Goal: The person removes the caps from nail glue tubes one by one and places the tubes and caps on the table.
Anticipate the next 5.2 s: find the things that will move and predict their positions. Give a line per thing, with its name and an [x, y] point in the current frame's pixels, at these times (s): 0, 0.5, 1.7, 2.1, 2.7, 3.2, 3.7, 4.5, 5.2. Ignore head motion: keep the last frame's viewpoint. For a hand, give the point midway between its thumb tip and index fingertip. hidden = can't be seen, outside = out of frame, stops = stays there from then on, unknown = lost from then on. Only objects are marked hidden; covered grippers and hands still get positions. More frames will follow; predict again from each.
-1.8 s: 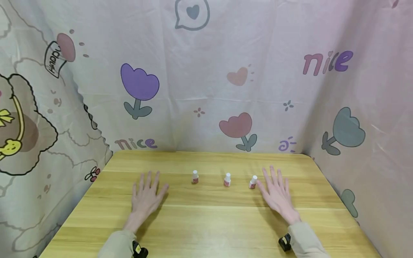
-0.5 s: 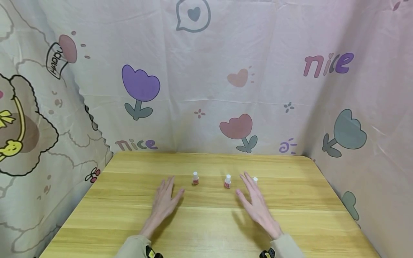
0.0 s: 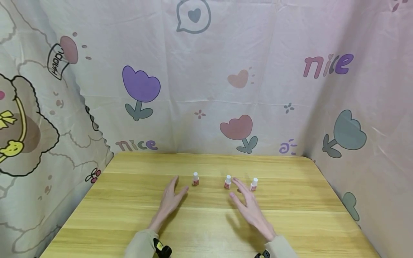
small pink nail glue bottle: [196, 182] [196, 182] [198, 187] [200, 191] [206, 199] [211, 202] [212, 204] stops
white brush cap: [196, 175] [196, 175] [198, 180] [201, 185] [207, 192] [211, 195] [213, 197] stops
left hand: [178, 183] [186, 180] [195, 187] [198, 194] [204, 202] [208, 205] [210, 207] stops
right hand: [228, 188] [222, 191] [220, 193] [220, 194] [219, 195] [217, 200] [215, 201] [211, 202] [210, 203]

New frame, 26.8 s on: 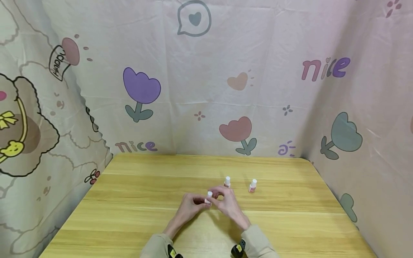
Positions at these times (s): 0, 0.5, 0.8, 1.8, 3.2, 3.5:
right hand: [204, 197] [202, 196] [204, 196] [207, 192] [212, 194] [212, 191]

